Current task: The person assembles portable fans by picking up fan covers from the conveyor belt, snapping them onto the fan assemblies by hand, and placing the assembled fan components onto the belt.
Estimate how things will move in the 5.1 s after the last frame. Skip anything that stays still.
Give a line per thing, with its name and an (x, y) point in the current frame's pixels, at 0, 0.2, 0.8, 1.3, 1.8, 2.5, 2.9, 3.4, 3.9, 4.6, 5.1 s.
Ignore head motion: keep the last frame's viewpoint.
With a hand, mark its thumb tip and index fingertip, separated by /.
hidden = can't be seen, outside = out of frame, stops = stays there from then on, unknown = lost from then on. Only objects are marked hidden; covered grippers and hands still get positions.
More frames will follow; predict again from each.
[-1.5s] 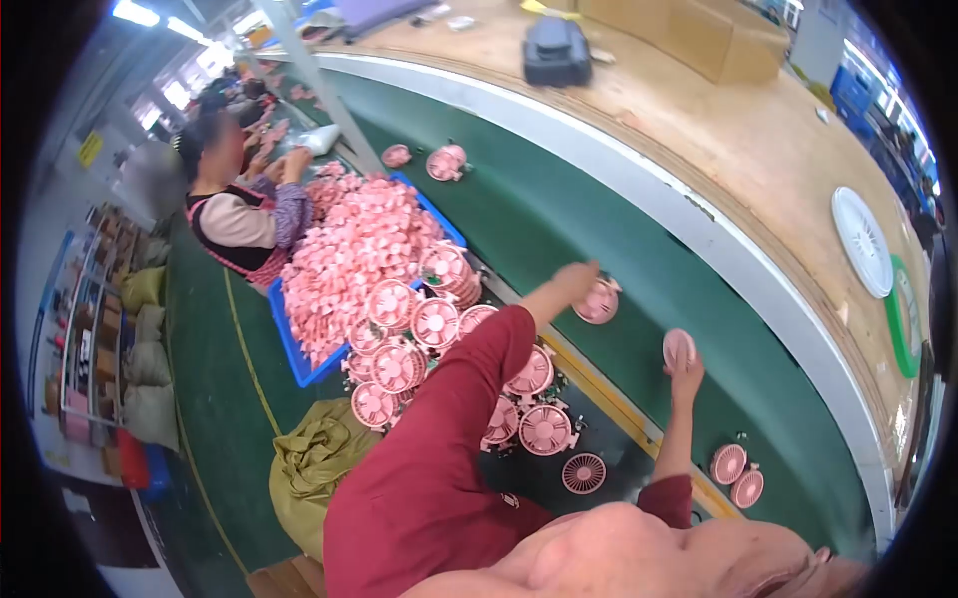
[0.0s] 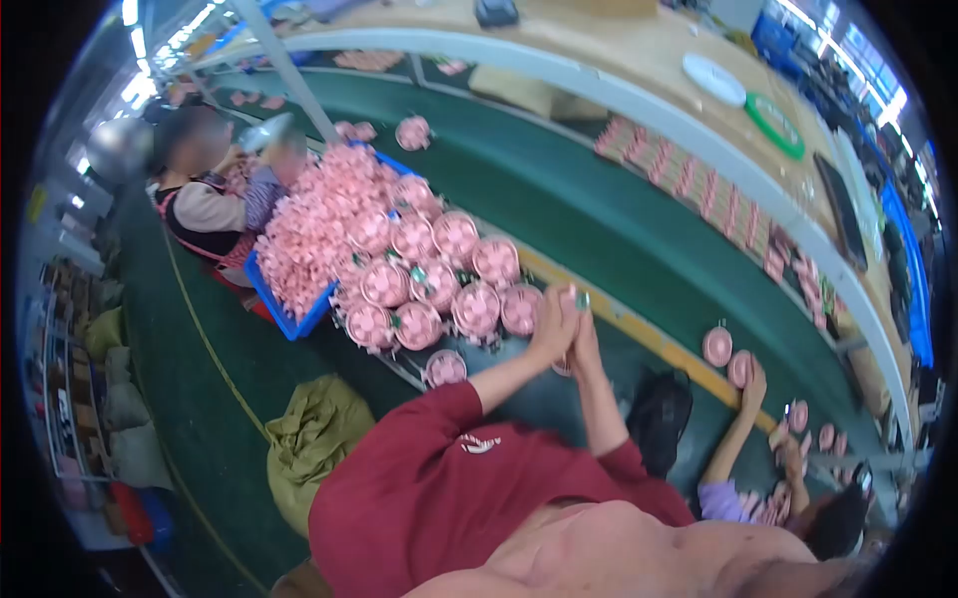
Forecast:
pink fan cover: (576, 317) (616, 300) (734, 328) stops
pink fan assembly: (570, 314) (612, 300) (734, 328) stops
pink fan cover: (564, 363) (564, 363) (565, 352) (557, 358) (513, 363) (508, 336) (538, 317) (677, 291) stops
pink fan assembly: (445, 369) (445, 369) (450, 369) (453, 377) (503, 370) (509, 336) (538, 317) (677, 291) stops
left hand: (574, 306)/(563, 285) (559, 339)/(556, 317) (443, 358)/(442, 349) (438, 367)/(431, 364) (489, 365)/(496, 354) (518, 346)/(505, 319) (526, 336)/(512, 306) (426, 381)/(414, 374) (383, 361)/(388, 366) (381, 357)/(395, 365) (382, 358)/(397, 367)
right hand: (583, 306)/(566, 297) (613, 295)/(624, 288) (551, 368)/(565, 336) (570, 347)/(552, 352) (515, 366)/(518, 339) (530, 338)/(519, 310) (550, 301)/(549, 289) (634, 322)/(648, 313) (597, 343)/(612, 328) (595, 339)/(611, 324) unknown

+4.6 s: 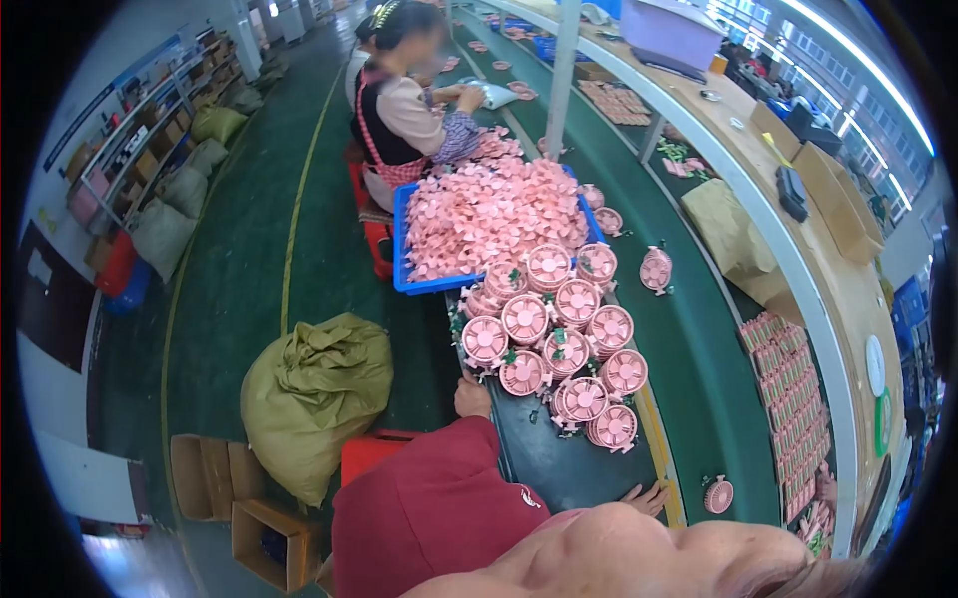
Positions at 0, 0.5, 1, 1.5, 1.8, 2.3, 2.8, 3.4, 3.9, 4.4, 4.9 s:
pink fan assembly: (656, 263) (656, 263) (656, 263) (656, 263) (656, 263) (656, 263) (698, 287) (724, 319) (700, 354) (703, 344) (711, 368)

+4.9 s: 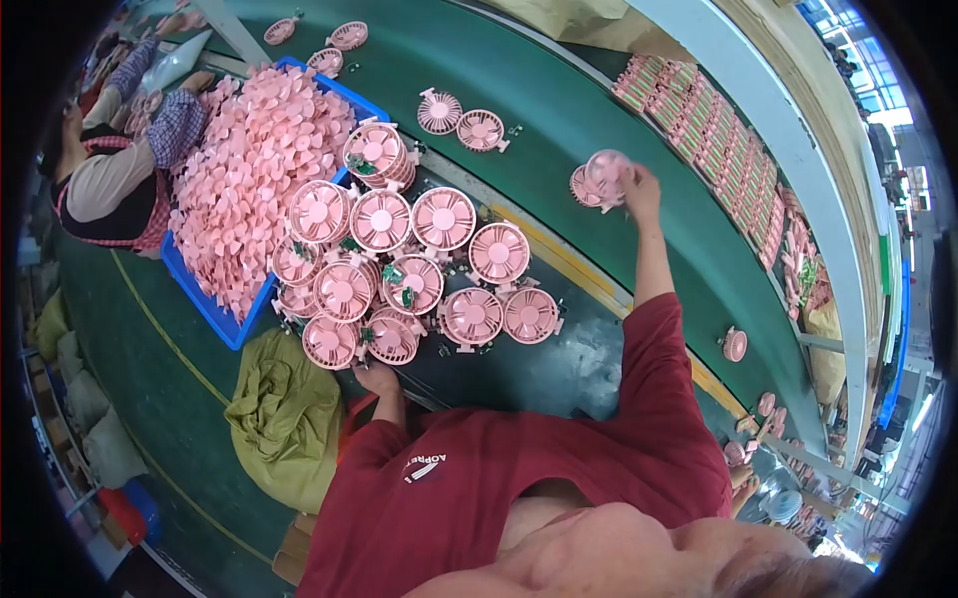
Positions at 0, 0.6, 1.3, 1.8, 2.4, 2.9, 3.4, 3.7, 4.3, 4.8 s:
pink fan assembly: (606, 170) (591, 192) (469, 203) (447, 216) stops
pink fan assembly: (590, 187) (585, 203) (460, 227) (443, 237) hidden hidden hidden hidden hidden hidden
pink fan assembly: (439, 112) (439, 112) (439, 112) (439, 112) (491, 136) (561, 171) (565, 180) (581, 205) (460, 405) (390, 342)
pink fan assembly: (479, 130) (479, 130) (479, 130) (479, 130) (479, 130) (479, 130) (554, 191) (565, 219) (449, 419) (390, 357)
right hand: (619, 169)/(624, 165) (602, 199)/(600, 198) (486, 212)/(477, 204) (439, 169)/(441, 158) (484, 153)/(495, 113) (582, 172)/(581, 161) (575, 178)/(578, 182) (589, 208)/(582, 213) (469, 389)/(467, 380) (403, 330)/(403, 317)

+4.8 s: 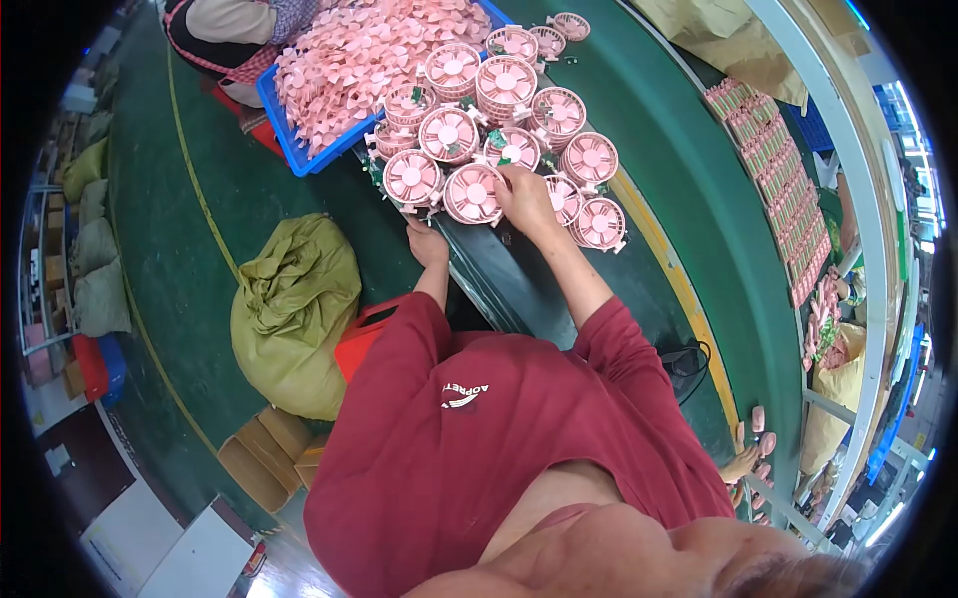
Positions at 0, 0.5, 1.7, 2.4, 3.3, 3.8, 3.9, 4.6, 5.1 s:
pink fan assembly: (545, 42) (545, 42) (545, 42) (545, 42) (639, 90) hidden hidden hidden (612, 59)
pink fan assembly: (569, 27) (569, 27) (569, 27) (569, 27) hidden hidden hidden hidden (587, 56)
pink fan assembly: (536, 15) (536, 15) (536, 15) (536, 15) (536, 15) (536, 15) (536, 15) (558, 38) (574, 58)
left hand: (412, 216)/(412, 220) (441, 212)/(447, 205) (439, 233)/(456, 231) (645, 137)/(640, 125) (627, 98)/(624, 83) (617, 46)/(597, 36) (604, 31)/(582, 25) (606, 65)/(599, 61) (612, 97)/(624, 102)
right hand: (495, 181)/(496, 172) (496, 179)/(502, 168) (596, 231)/(597, 218) (653, 269)/(674, 261) (656, 267)/(674, 258) (654, 266)/(671, 256) (655, 265)/(672, 256) (641, 271)/(659, 261) (652, 269)/(673, 262)

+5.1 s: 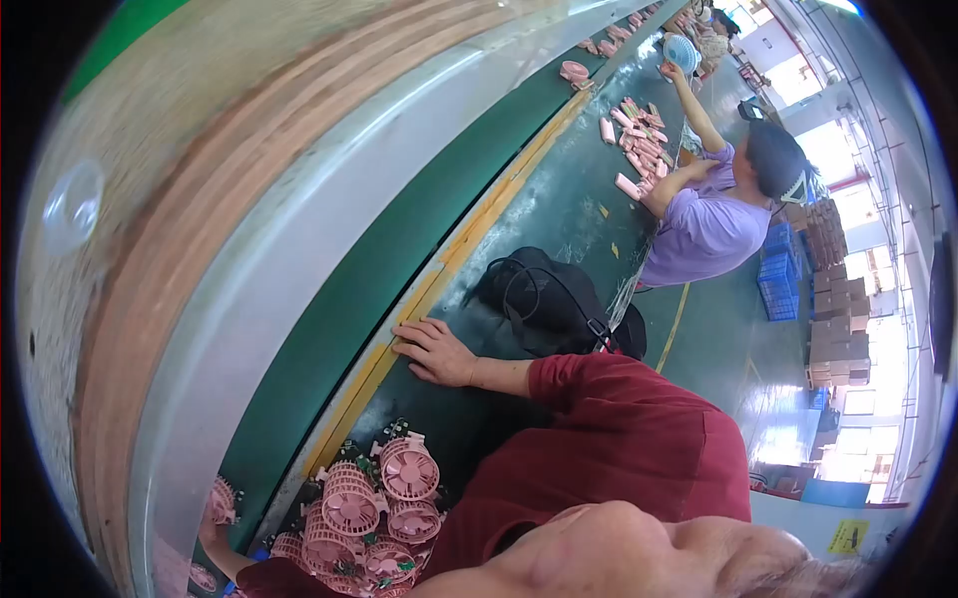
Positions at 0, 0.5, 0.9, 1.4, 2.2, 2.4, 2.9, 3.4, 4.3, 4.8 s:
pink fan assembly: (216, 499) (228, 469) (250, 483) (492, 536) (456, 524) stops
pink fan assembly: (220, 501) (233, 471) (253, 476) (491, 530) (456, 519) stops
pink fan assembly: (226, 502) (238, 472) (256, 467) (487, 520) (456, 512) stops
left hand: (237, 451)/(230, 423) (229, 464)/(210, 458) (254, 480)/(230, 468) (491, 535)/(468, 532) (444, 542)/(434, 532) (459, 548)/(450, 541) (453, 592)/(450, 588) (466, 583)/(461, 582) (459, 571)/(462, 559) (450, 566)/(457, 557)
right hand: (413, 367)/(396, 346) (413, 364)/(396, 346) (411, 367)/(396, 352) (412, 369)/(396, 353) (416, 370)/(398, 356) (416, 371)/(398, 355) (422, 372)/(401, 358) (459, 375)/(437, 364) (466, 377)/(446, 361) (465, 377)/(446, 361)

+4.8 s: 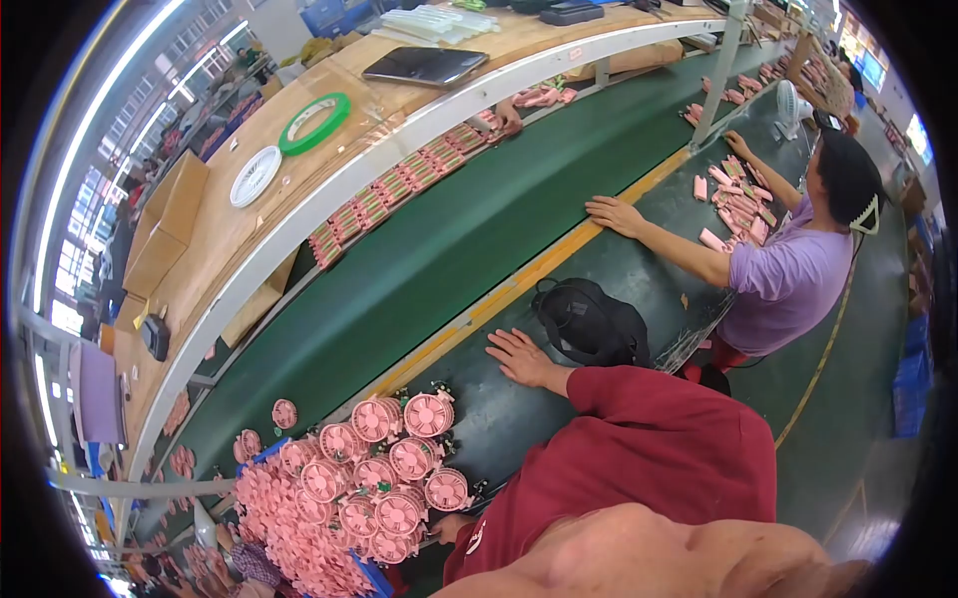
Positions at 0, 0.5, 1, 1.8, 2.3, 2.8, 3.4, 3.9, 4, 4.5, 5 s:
left hand: (428, 532)/(442, 534) (412, 506)/(420, 511) (414, 502)/(418, 508) (445, 411)/(434, 416) (477, 367)/(465, 368) (470, 554)/(458, 556) (516, 502)/(515, 501) (554, 382)/(556, 376) (572, 356)/(576, 350) (587, 326)/(586, 331) (585, 316)/(587, 327)

